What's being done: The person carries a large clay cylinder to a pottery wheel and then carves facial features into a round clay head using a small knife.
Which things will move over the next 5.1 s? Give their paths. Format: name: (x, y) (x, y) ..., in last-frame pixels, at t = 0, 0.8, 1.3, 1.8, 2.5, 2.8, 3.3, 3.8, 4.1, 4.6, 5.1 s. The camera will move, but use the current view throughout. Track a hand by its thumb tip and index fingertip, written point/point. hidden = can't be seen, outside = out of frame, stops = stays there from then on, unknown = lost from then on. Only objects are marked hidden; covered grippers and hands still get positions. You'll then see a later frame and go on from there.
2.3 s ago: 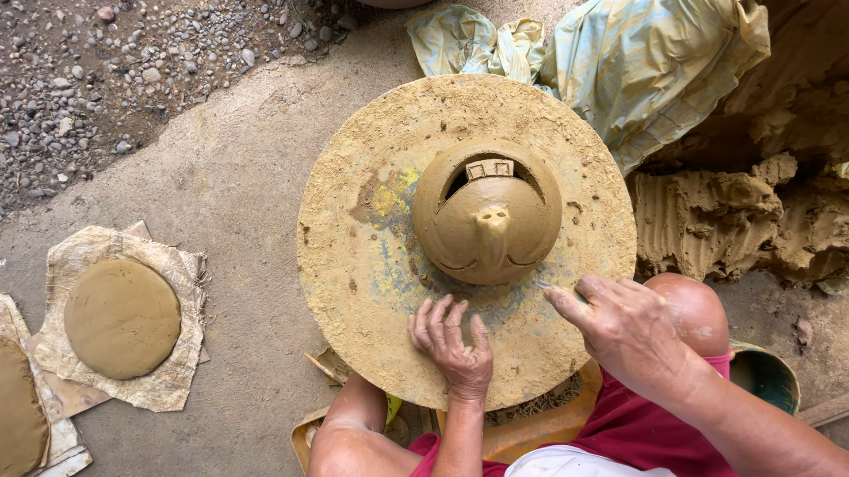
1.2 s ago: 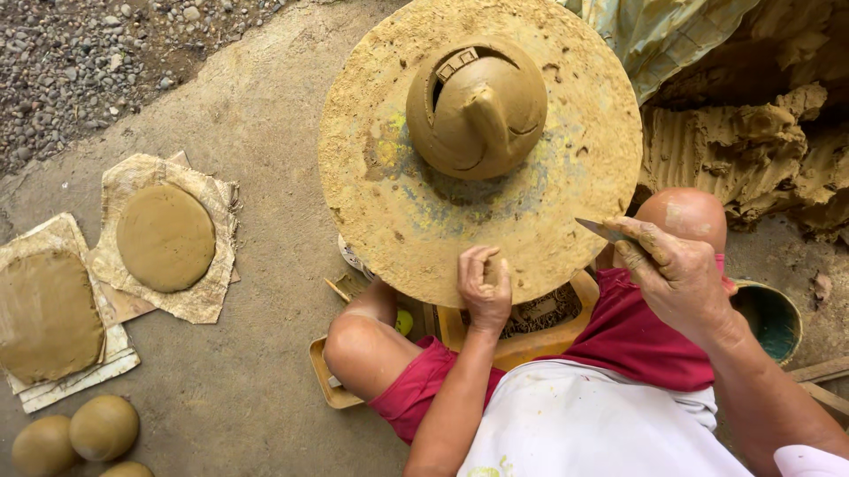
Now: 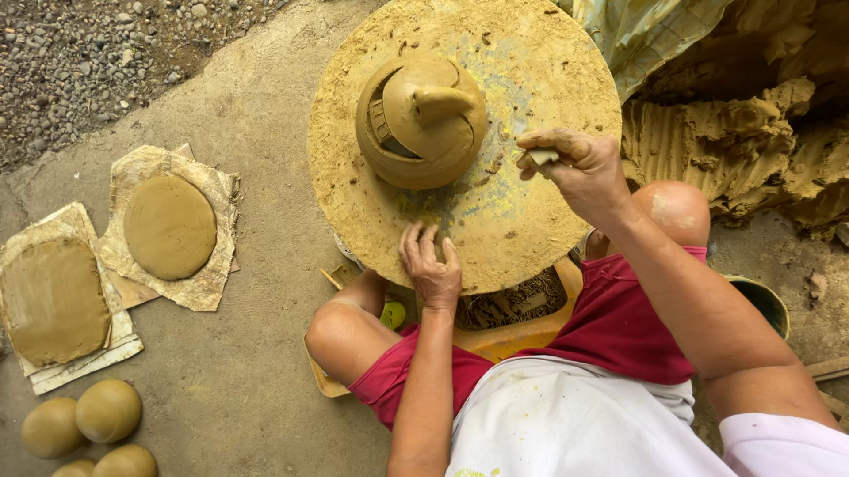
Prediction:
small knife: (541, 156) (484, 124) (482, 124) (487, 129) (488, 130) (489, 134) (483, 214) (503, 174) (546, 109) (517, 125) (502, 140)
round clay head: (421, 122) (421, 122) (421, 122) (421, 122) (421, 122) (421, 122) (421, 122) (428, 108) (441, 99) (464, 96) (472, 94)
round pottery wheel: (464, 139) (462, 113) (462, 113) (462, 113) (462, 113) (462, 113) (462, 113) (468, 120) (471, 120) (466, 116) (464, 118)
right hand: (529, 160)/(520, 142) (494, 132)/(491, 119) (490, 132)/(487, 116) (494, 134)/(493, 122) (496, 135)/(493, 125) (497, 138)/(494, 128) (468, 217)/(466, 214) (498, 183)/(493, 177) (559, 112)/(566, 106) (531, 131)/(537, 124) (512, 157)/(512, 138)

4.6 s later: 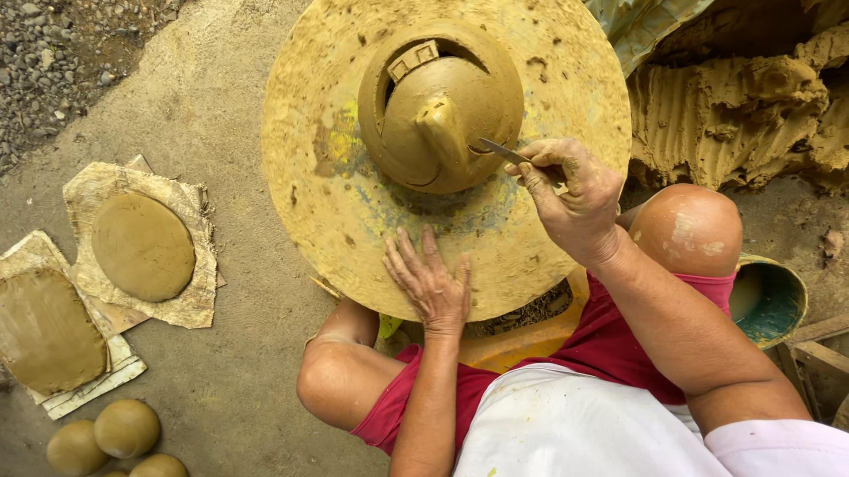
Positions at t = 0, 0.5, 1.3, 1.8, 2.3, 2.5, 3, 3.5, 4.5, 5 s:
small knife: (509, 155) (491, 172) (498, 172) (515, 170) (569, 144) (590, 134) (520, 252) (515, 157) (494, 138) (532, 143)
round clay head: (440, 110) (451, 111) (451, 111) (451, 111) (451, 111) (451, 111) (427, 110) (395, 131) (411, 176) (421, 172)
left hand: (468, 254)/(425, 227) (474, 263)/(430, 233) (470, 260)/(431, 234) (462, 260)/(428, 233) (456, 261)/(423, 233) (456, 268)/(428, 247) (524, 276)/(509, 257) (516, 300)/(511, 284) (345, 268)/(317, 271) (387, 279)/(354, 287)
right hand: (527, 161)/(534, 155) (506, 189)/(504, 172) (525, 188)/(509, 177) (539, 181)/(527, 177) (567, 159)/(561, 157) (605, 137)/(604, 143) (525, 257)/(511, 252) (536, 152)/(530, 139) (498, 166)/(484, 161) (555, 149)/(537, 119)

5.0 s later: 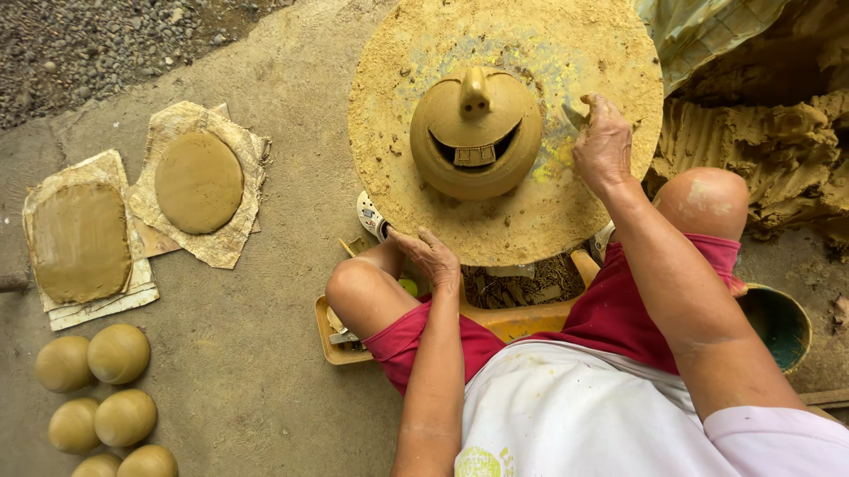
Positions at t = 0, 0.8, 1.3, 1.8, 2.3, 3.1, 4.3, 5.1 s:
small knife: (577, 118) (591, 138) (605, 113) stops
round pottery wheel: (505, 113) (508, 116) (484, 113) (488, 121) (495, 115) (495, 115) (493, 113) (491, 108)
left hand: (421, 226)/(388, 230) (465, 236)/(447, 224) (423, 212)/(388, 201) (414, 203)/(385, 193) (405, 177)/(373, 168) (391, 165)/(367, 153) (403, 175)/(372, 167) (432, 208)/(408, 200)
right hand: (596, 126)/(586, 97) (620, 173)/(600, 138) (844, 279)/(846, 280) (705, 332)/(705, 329) (696, 177)/(696, 171) (548, 141)/(524, 117) (545, 201)/(510, 167) (537, 210)/(510, 175)

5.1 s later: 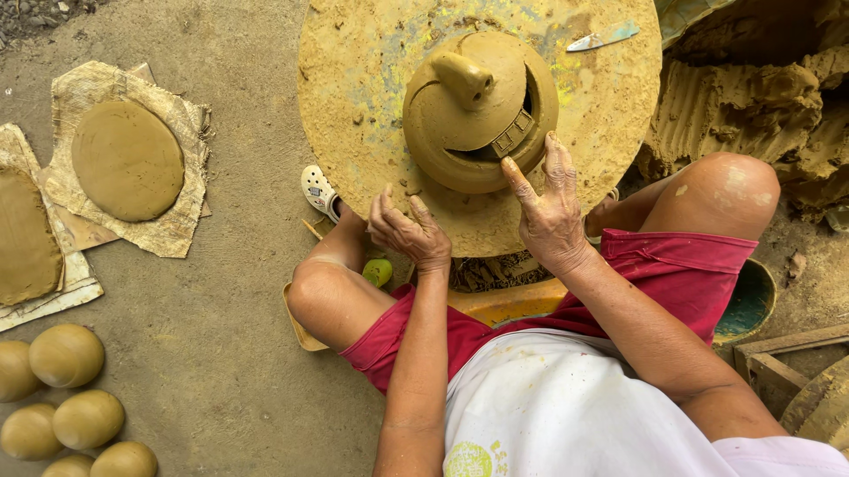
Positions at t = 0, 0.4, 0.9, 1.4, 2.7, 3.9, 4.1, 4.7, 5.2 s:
round clay head: (479, 113) (491, 107) (504, 99) (510, 93) (513, 87) (503, 98) (501, 103) (483, 113) (481, 112)
left hand: (414, 196)/(386, 187) (471, 213)/(450, 200) (425, 205)/(405, 193) (407, 185)/(381, 180) (436, 186)/(406, 182) (385, 172)/(362, 167) (359, 160)/(343, 150) (353, 181)/(317, 179) (343, 169)/(307, 167)
right hand: (532, 195)/(504, 160) (535, 195)/(511, 158) (540, 191)/(516, 150) (542, 183)/(515, 144) (516, 164)/(538, 117) (536, 92)/(531, 63) (584, 40)/(537, 39) (545, 131)/(526, 99) (548, 82)/(521, 65)

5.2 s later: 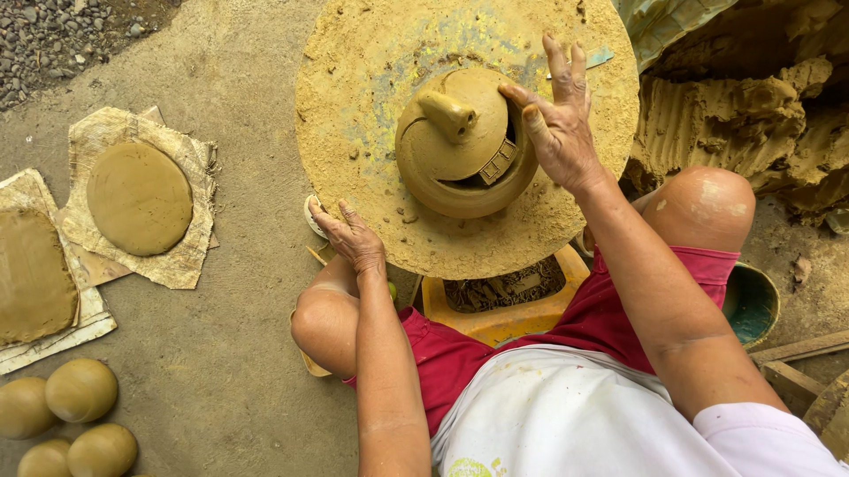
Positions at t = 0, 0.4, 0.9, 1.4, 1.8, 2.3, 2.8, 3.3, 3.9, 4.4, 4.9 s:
small knife: (590, 62) (590, 62) (590, 62) (590, 62) (590, 62) (590, 62) (590, 62) (590, 62) (585, 64) (625, 245) (737, 303)
left hand: (342, 200)/(308, 199) (338, 201)/(309, 199) (344, 204)/(314, 203) (346, 204)/(316, 206) (340, 202)/(312, 202) (344, 206)/(318, 206) (350, 208)/(320, 211) (360, 207)/(322, 208) (376, 196)/(348, 182) (502, 263)/(486, 266) (449, 278)/(423, 246)
right hand: (528, 113)/(503, 96) (555, 126)/(551, 127) (541, 181)/(516, 169) (529, 187)/(510, 172) (527, 184)/(530, 182) (477, 180)/(474, 177) (468, 189)/(460, 182) (507, 152)/(518, 161) (596, 65)/(595, 58) (658, 235)/(647, 234) (767, 306)/(754, 299)

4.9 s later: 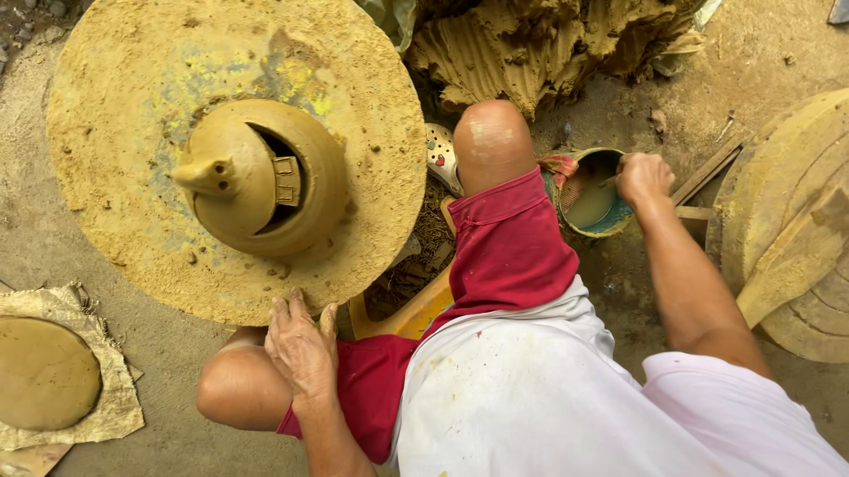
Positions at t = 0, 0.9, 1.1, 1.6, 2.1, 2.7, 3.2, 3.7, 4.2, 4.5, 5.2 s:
small knife: (610, 182) (524, 97) (335, 165) (294, 159) (298, 194) (292, 163) (277, 209) (263, 221) (281, 199) (263, 222) (284, 201)
round pottery wheel: (236, 143) (236, 143) (236, 143) (236, 143) (236, 143) (236, 143) (211, 162) (180, 177) stops
left hand: (333, 306)/(292, 290) (327, 296)/(256, 276) (331, 292)/(235, 276) (331, 291)/(239, 274) (335, 287)/(243, 274) (340, 283)/(248, 275) (346, 277)/(256, 274) (338, 282)/(267, 272) (344, 279)/(271, 271) (342, 279)/(268, 271) (338, 284)/(262, 273)
right hand: (632, 173)/(621, 171) (542, 111)/(526, 106) (379, 178)/(361, 160) (337, 170)/(309, 163) (335, 202)/(304, 195) (322, 174)/(304, 165) (317, 219)/(284, 207) (301, 239)/(268, 226) (310, 214)/(288, 207) (298, 237)/(274, 228) (318, 209)/(298, 205)

